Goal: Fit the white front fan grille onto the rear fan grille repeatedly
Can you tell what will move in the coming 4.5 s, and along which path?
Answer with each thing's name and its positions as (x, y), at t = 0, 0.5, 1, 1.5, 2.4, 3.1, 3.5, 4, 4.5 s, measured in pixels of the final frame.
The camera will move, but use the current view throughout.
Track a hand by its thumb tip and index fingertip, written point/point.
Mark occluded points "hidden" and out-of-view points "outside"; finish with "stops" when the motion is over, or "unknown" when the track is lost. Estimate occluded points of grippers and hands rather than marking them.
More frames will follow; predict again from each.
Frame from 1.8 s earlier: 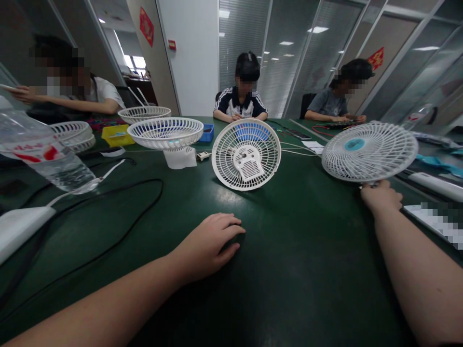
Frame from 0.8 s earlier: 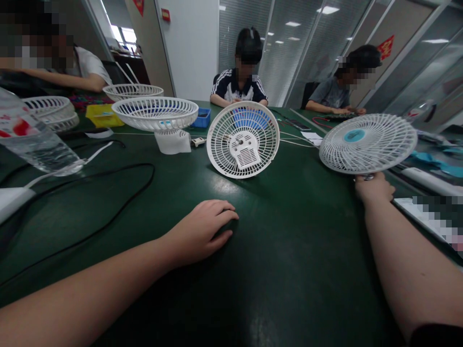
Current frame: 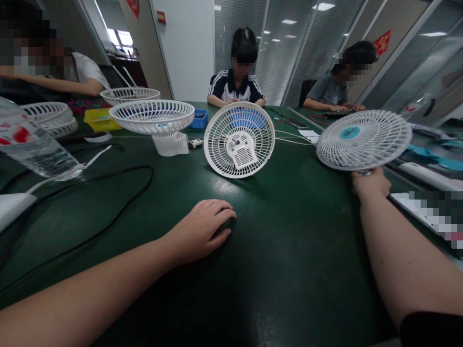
white rear fan grille with motor housing: (239, 140) (239, 140) (239, 140) (239, 140) (239, 140) (239, 140) (239, 140) (240, 140) (238, 178)
right hand: (350, 174)/(366, 172) (351, 172)/(367, 171) (350, 169)/(367, 171) (352, 170)/(367, 172) (351, 171)/(369, 172) (350, 169)/(369, 171) (352, 168)/(369, 172) (351, 170)/(370, 173) (348, 172)/(396, 163)

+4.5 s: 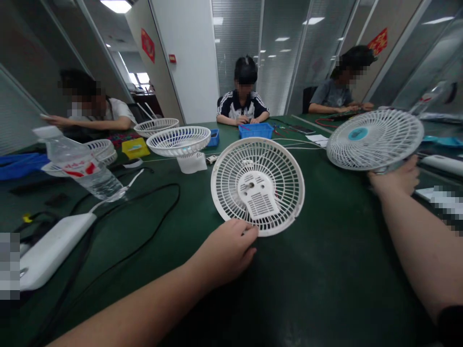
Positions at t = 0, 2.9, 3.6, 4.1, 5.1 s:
white rear fan grille with motor housing: (258, 187) (257, 196) stops
white spiral front fan grille with blue center: (374, 138) (278, 146) (257, 190) (255, 189) (250, 190)
left hand: (252, 249)/(259, 232) (233, 227)/(240, 231) (208, 189)/(213, 183) (210, 190)/(214, 180) (211, 190)/(209, 178)
right hand: (363, 171)/(413, 158) (307, 182)/(317, 152) (286, 227)/(301, 189) (285, 231)/(298, 192) (289, 218)/(302, 166)

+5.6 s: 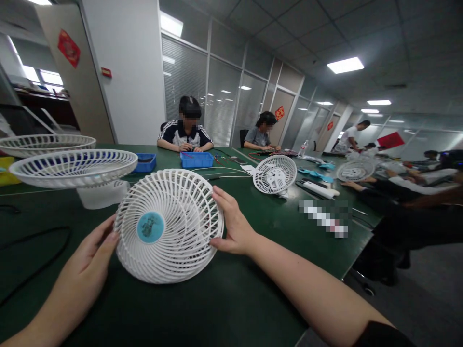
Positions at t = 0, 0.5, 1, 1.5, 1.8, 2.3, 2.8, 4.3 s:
white rear fan grille with motor housing: (173, 227) (170, 227) (171, 227) (171, 227) (171, 227) (179, 228) (179, 228) (185, 229)
white spiral front fan grille with blue center: (169, 226) (166, 226) (168, 226) (168, 226) (168, 226) (176, 226) (176, 225) (183, 228)
left hand: (118, 231)/(121, 212) (110, 233)/(115, 215) (121, 230)/(121, 212) (119, 231)/(121, 213) (120, 231)/(120, 213) (115, 233)/(118, 217) (123, 236)/(123, 215) (173, 300)/(172, 249)
right hand: (208, 251)/(214, 197) (213, 237)/(216, 194) (217, 234)/(215, 196) (216, 235)/(215, 194) (217, 235)/(217, 193) (215, 237)/(213, 196) (213, 241)/(211, 198) (226, 204)/(219, 209)

